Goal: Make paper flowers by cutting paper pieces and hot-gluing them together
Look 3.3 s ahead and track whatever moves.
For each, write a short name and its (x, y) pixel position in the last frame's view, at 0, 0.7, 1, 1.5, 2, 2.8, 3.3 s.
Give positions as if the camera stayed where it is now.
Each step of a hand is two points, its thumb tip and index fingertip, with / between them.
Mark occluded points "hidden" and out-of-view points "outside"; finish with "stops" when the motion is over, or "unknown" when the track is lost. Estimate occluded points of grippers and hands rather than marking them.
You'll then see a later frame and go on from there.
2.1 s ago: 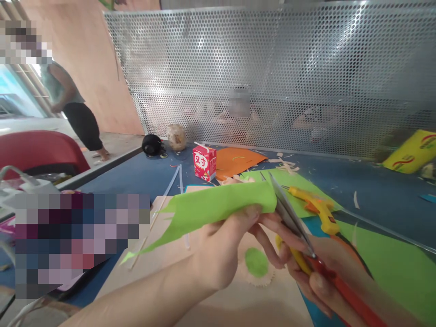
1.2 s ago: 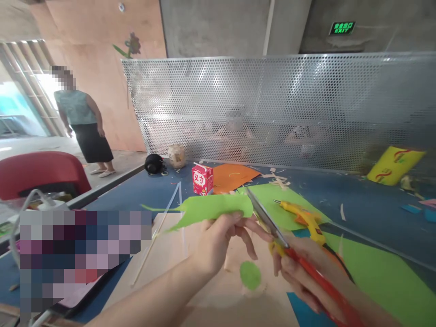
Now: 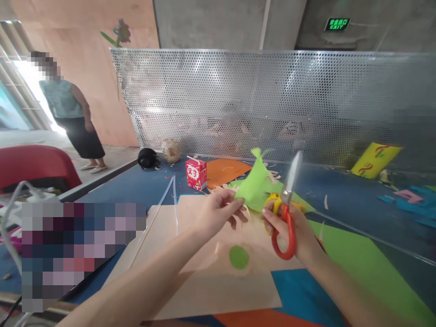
red and yellow scissors: (285, 207) (266, 223) (268, 225) (267, 230) (268, 234) stops
long green paper scrap: (255, 184) (231, 157) (233, 153) (250, 164) (247, 169) (245, 170) (242, 169)
left hand: (246, 199)/(242, 206) (225, 181)/(225, 184) (222, 179)/(220, 176) (239, 192)/(237, 199) (235, 190)/(235, 199) (237, 191)/(239, 197) (238, 192)/(239, 199)
right hand: (259, 211)/(267, 216) (251, 229)/(257, 232) (251, 229)/(257, 235) (251, 232)/(255, 240) (253, 242)/(254, 245) (255, 242)/(252, 248) (256, 243)/(253, 251)

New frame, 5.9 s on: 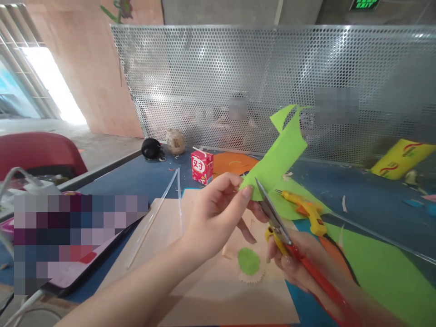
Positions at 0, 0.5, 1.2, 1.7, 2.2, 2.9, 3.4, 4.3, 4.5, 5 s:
red and yellow scissors: (289, 245) (288, 243) (289, 244) (289, 241) (288, 241) (289, 241) (289, 237) (290, 230) (305, 220) (315, 215)
long green paper scrap: (280, 156) (283, 153) (293, 157) (321, 188) (319, 191) (317, 203) (274, 243) stops
small round green paper cutout: hidden hidden hidden hidden hidden (258, 197) (253, 193) hidden hidden (272, 220)
left hand: (254, 187)/(251, 197) (258, 194)/(258, 202) (259, 194)/(258, 205) (257, 194)/(257, 205) (256, 190)/(255, 204) (259, 197)/(257, 210) (251, 190)/(249, 205) (257, 196)/(257, 211) (264, 204)/(263, 219) (270, 221)/(268, 233)
right hand: (280, 251)/(270, 259) (271, 247)/(273, 258) (274, 247)/(271, 258) (276, 247)/(274, 257) (274, 243)/(277, 256) (276, 244)/(281, 258) unknown

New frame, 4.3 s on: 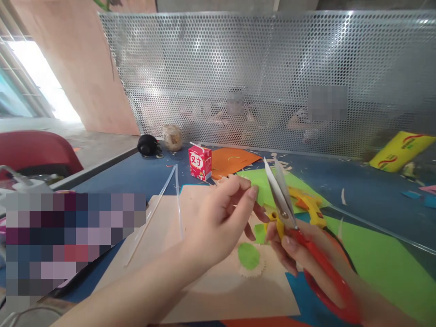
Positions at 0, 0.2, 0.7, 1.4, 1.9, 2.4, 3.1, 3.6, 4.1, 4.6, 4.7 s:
red and yellow scissors: (290, 224) (305, 214) (316, 208) (293, 208) (280, 221) (334, 193) (301, 180) (291, 190) (301, 182) (283, 190) (277, 195)
long green paper scrap: (260, 233) (260, 233) (260, 233) (260, 233) (260, 233) (307, 225) (269, 192) (270, 192) (281, 195) (277, 196) (267, 194)
small round green paper cutout: hidden hidden (272, 214) (265, 212) (229, 182) (228, 181) (231, 183) (226, 183) (227, 183) (231, 184) (232, 186)
left hand: (257, 190)/(257, 205) (264, 198)/(263, 213) (270, 216)/(268, 227) (261, 208)/(261, 217) (227, 180)/(227, 185) (224, 181)/(225, 186) (229, 183)/(228, 189) (225, 183)/(223, 187) (228, 178)/(223, 184) (232, 180)/(228, 184) (235, 182)/(230, 187)
right hand: (276, 235)/(273, 246) (276, 224)/(275, 227) (274, 219)/(278, 211) (266, 221)/(271, 214) (270, 226)/(270, 221) (294, 200)/(302, 198) (284, 184)/(287, 181) (283, 195)/(281, 188) (297, 181)/(297, 177) (277, 194)/(279, 190) (271, 199)/(273, 194)

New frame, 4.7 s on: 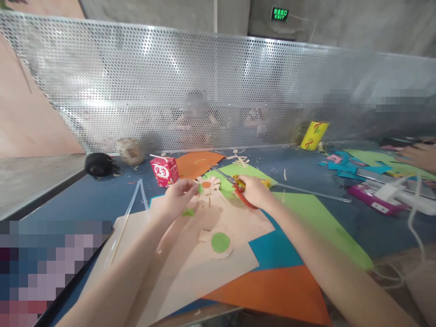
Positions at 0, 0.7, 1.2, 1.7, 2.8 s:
red and yellow scissors: (238, 187) (242, 179) (237, 186) (237, 186) (237, 202)
small round green paper cutout: (200, 189) (201, 188) (215, 201) (219, 197) (199, 177)
left hand: (201, 185)/(198, 190) (204, 189)/(199, 188) (214, 200)/(216, 194) (218, 194)/(215, 190) (198, 174)/(193, 180)
right hand: (234, 191)/(235, 187) (234, 187)/(237, 184) (226, 197)/(227, 192) (223, 202)/(226, 196) (227, 211)/(231, 208)

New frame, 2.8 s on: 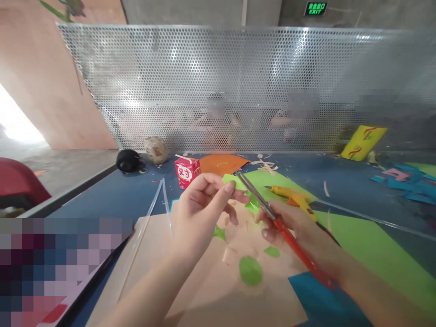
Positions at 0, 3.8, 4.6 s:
red and yellow scissors: (276, 221) (284, 232) (284, 233)
right hand: (262, 230)/(268, 227) (263, 219)/(263, 235) (262, 248)/(273, 245)

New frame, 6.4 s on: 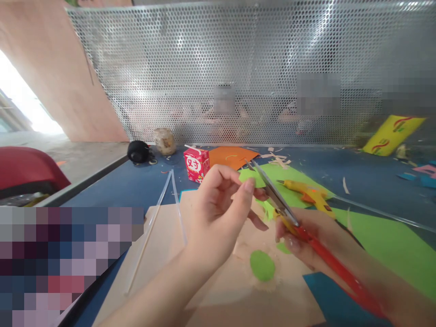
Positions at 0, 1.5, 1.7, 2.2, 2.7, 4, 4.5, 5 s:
red and yellow scissors: (298, 229) (299, 230) (300, 230) (300, 230) (296, 226) (292, 220) (302, 191) (306, 194)
long green paper scrap: (268, 210) (268, 210) (268, 210) (268, 210) (268, 210) (268, 210) (278, 201) (281, 203)
left hand: (254, 182)/(244, 188) (248, 180)/(245, 188) (250, 179)/(245, 187) (247, 177)/(244, 184) (246, 175)/(242, 185) (250, 173)/(242, 182) (243, 178)/(247, 168) (267, 202)/(272, 188)
right hand: (271, 241)/(287, 244) (275, 242)/(292, 246) (273, 243)/(294, 246) (273, 243)/(298, 247) (270, 243)/(297, 247) (270, 237)/(295, 242) (285, 191)/(300, 199) (278, 206)/(283, 202)

